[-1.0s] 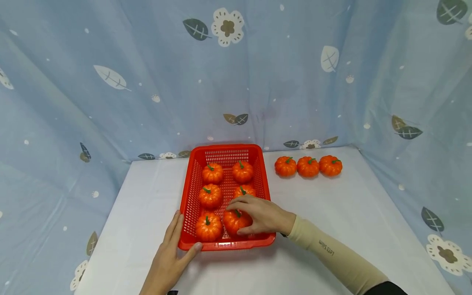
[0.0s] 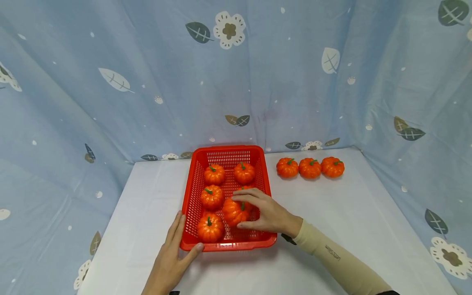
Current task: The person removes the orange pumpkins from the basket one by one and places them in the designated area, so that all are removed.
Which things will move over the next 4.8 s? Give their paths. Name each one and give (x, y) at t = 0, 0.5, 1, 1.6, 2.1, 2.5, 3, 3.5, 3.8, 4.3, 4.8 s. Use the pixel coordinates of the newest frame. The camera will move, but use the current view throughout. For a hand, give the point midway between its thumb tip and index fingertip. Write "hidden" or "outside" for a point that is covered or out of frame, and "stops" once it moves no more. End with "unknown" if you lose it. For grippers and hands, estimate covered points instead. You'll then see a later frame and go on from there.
small orange pumpkin: (237, 211) (249, 196) (281, 174) (320, 161) (348, 160) (356, 161) (358, 165) (356, 168) stops
right hand: (234, 216) (248, 200) (282, 177) (322, 161) (349, 158) (357, 159) (360, 162) stops

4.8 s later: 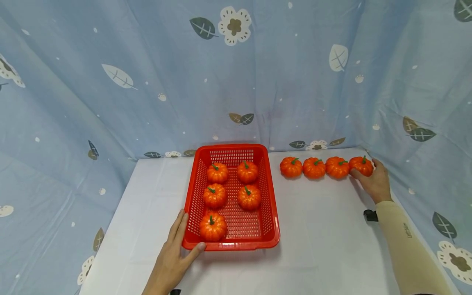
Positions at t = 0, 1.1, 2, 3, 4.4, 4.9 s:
right hand: (367, 165) (324, 153) (259, 179) (216, 196) (205, 234) (207, 233)

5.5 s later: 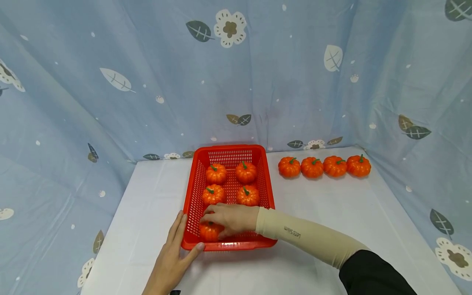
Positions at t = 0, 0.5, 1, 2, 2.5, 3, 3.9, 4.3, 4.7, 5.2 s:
small orange pumpkin: (212, 229) (211, 223) (219, 207) (255, 175) (283, 168) (292, 173) (290, 186) stops
right hand: (207, 233) (206, 227) (215, 212) (254, 179) (281, 170) (291, 176) (287, 188) (286, 186) (289, 186) (289, 183)

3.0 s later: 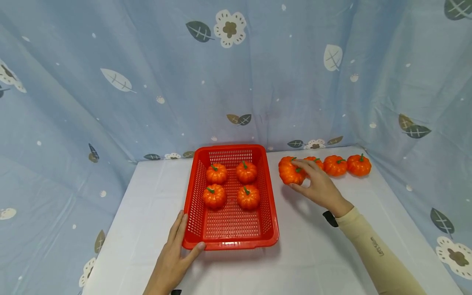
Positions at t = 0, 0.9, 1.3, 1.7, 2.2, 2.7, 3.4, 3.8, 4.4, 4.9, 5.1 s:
small orange pumpkin: (292, 173) (290, 186) stops
right hand: (291, 176) (288, 188) (287, 186) (289, 185) (289, 183) (280, 181) (258, 190) (246, 190) (237, 188) (234, 193) (234, 195)

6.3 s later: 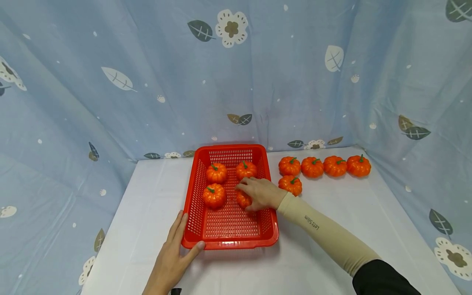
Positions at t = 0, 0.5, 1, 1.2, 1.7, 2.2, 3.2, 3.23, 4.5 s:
small orange pumpkin: (247, 197) (246, 197) (242, 193) (242, 190) (259, 179) (284, 172) (317, 178) (317, 178) (316, 185)
right hand: (238, 201) (238, 201) (233, 197) (234, 192) (252, 180) (279, 175) (311, 178) (311, 178) (313, 185)

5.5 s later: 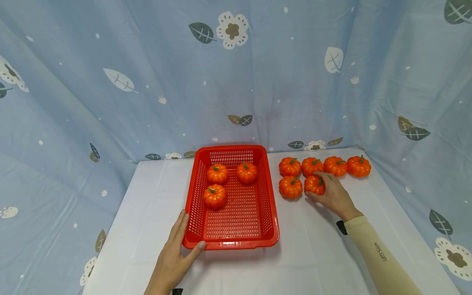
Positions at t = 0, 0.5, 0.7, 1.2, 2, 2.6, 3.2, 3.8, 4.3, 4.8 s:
right hand: (311, 185) (312, 184) (312, 184) (311, 179) (291, 178) (260, 186) (231, 181) (205, 179) (203, 189) (204, 195)

